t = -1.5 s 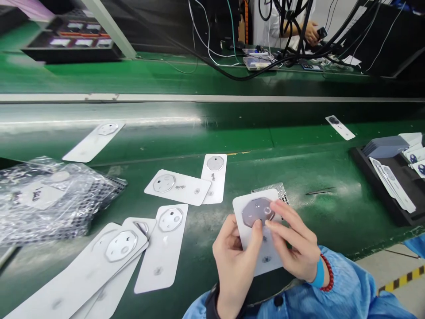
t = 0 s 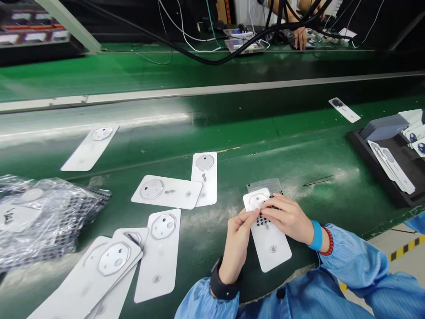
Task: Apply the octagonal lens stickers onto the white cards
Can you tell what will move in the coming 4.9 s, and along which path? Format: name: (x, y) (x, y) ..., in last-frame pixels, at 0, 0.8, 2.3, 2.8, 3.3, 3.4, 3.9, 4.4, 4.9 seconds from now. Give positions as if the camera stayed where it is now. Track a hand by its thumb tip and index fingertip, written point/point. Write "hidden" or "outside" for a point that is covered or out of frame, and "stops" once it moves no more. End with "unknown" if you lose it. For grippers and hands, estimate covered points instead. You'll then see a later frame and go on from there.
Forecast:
white card with octagonal lens: (267, 232) (266, 230) (262, 262) (287, 250) (256, 204) (259, 155) (318, 101) stops
clear sheet of black stickers: (266, 200) (262, 194) (264, 188) (264, 188) (264, 188) (264, 188) (255, 198) (258, 197) (261, 199)
left hand: (261, 210)/(267, 215) (257, 207)/(262, 214) (258, 232)/(259, 218) unknown
right hand: (265, 213)/(261, 217) (266, 211)/(263, 214) (275, 240)/(253, 230) (260, 226)/(259, 197) (248, 209)/(248, 195) (261, 162)/(262, 158) (261, 215)/(254, 193) (261, 214)/(254, 201) (261, 206)/(253, 205)

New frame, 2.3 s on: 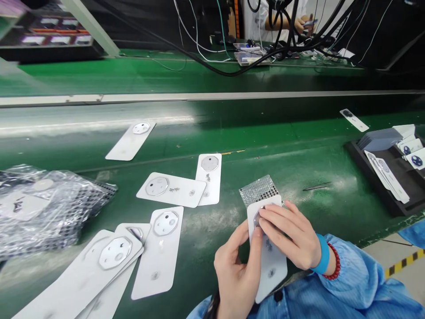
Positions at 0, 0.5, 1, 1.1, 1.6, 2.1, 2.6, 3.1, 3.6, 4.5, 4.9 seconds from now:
white card with octagonal lens: (268, 248) (294, 231) (261, 201) (265, 157) (320, 112) stops
white card with octagonal lens: (131, 141) (131, 141) (131, 141) (131, 141) (131, 141) (131, 141) (131, 141) (131, 141) (162, 126) hidden (284, 212)
clear sheet of black stickers: (260, 192) (260, 192) (260, 192) (260, 192) (257, 199) (260, 198) (263, 200) (262, 208) (258, 210) (281, 199) (281, 199)
right hand: (277, 237)/(256, 227) (262, 225)/(263, 196) (249, 210)/(250, 197) (264, 166)/(265, 162) (261, 217)/(255, 195) (261, 216)/(255, 202) (262, 208)/(254, 207) (263, 207)/(259, 212) (268, 208)/(265, 208) (270, 212)/(261, 214) (274, 214)/(264, 212)

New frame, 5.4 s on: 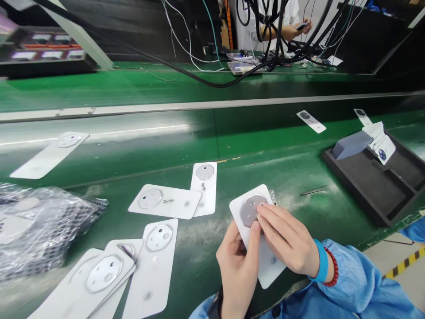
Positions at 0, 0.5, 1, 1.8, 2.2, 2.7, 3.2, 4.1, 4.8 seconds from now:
white card with octagonal lens: (259, 236) (258, 242) (266, 229) (255, 240) (270, 230) (259, 206) (261, 211) (271, 233) (271, 244)
clear sheet of black stickers: (272, 196) hidden hidden (266, 204) (259, 204) (264, 198) (269, 207) (274, 202) (274, 202)
left hand: (259, 224)/(260, 222) (257, 219)/(254, 214) (263, 220)/(260, 215) (249, 222)/(253, 230) (254, 222)/(252, 224) unknown
right hand: (268, 234)/(256, 221) (268, 220)/(264, 203) (265, 219)/(266, 203) (269, 220)/(262, 216) (250, 225)/(251, 223) (250, 223)/(255, 227) (272, 209)/(272, 214) (272, 221)/(263, 226) (275, 245)/(259, 231)

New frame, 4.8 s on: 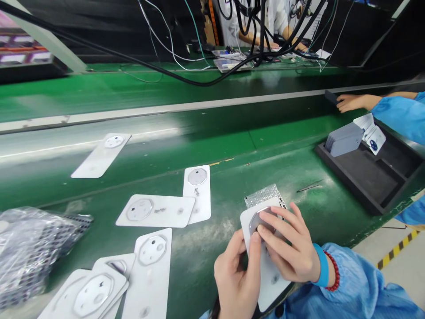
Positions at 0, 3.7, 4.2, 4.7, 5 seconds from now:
white card with octagonal lens: (101, 156) (101, 156) (158, 170) (192, 178) (266, 225)
left hand: (258, 234)/(263, 237) (204, 194)/(208, 196) unknown

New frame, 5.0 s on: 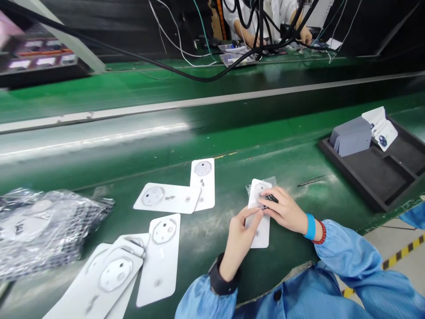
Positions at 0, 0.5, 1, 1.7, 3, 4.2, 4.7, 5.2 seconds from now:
white card with octagonal lens: (260, 214) (260, 219) (250, 217) (250, 233) (214, 238) (265, 221) (232, 222) (249, 228)
left hand: (262, 212)/(264, 211) (260, 212)/(264, 215) (252, 216)/(253, 214) (251, 225)/(247, 217) (214, 219)/(201, 210) (261, 210)/(266, 211) (228, 216)/(212, 201) (250, 227)/(256, 217)
right hand: (264, 209)/(256, 201) (262, 213)/(257, 215) (266, 209)/(263, 212) (261, 220)/(253, 223) (266, 209)/(262, 203) (264, 208)/(264, 214) (273, 197)/(273, 202) (259, 218)/(251, 222)

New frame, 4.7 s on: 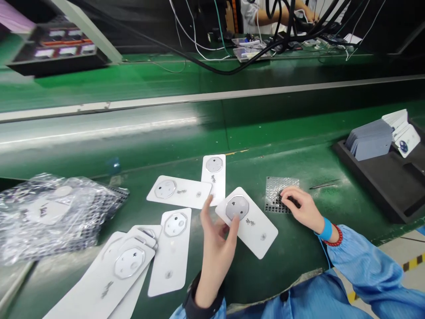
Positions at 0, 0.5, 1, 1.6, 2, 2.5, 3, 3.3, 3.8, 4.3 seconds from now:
white card with octagonal lens: (247, 222) (272, 234) (272, 241) (274, 242) (270, 245) (275, 234) (318, 199) (357, 202) (367, 145) (381, 149)
left hand: (240, 215)/(223, 198) (264, 229)/(269, 219) (262, 229)/(268, 222) (262, 226)/(268, 224) (260, 226)/(267, 230) (265, 222)/(265, 220) (312, 210)/(301, 204) (360, 216)/(357, 213) (324, 226)/(323, 223) (226, 179)/(204, 167)
right hand: (284, 199)/(284, 204) (275, 220)/(267, 225) (277, 235)/(263, 224) (278, 235)/(263, 225) (279, 228)/(270, 212) (274, 227)/(274, 191) (343, 188)/(342, 170) (406, 225)/(352, 180) (395, 145)/(393, 143) (358, 148)/(349, 151)

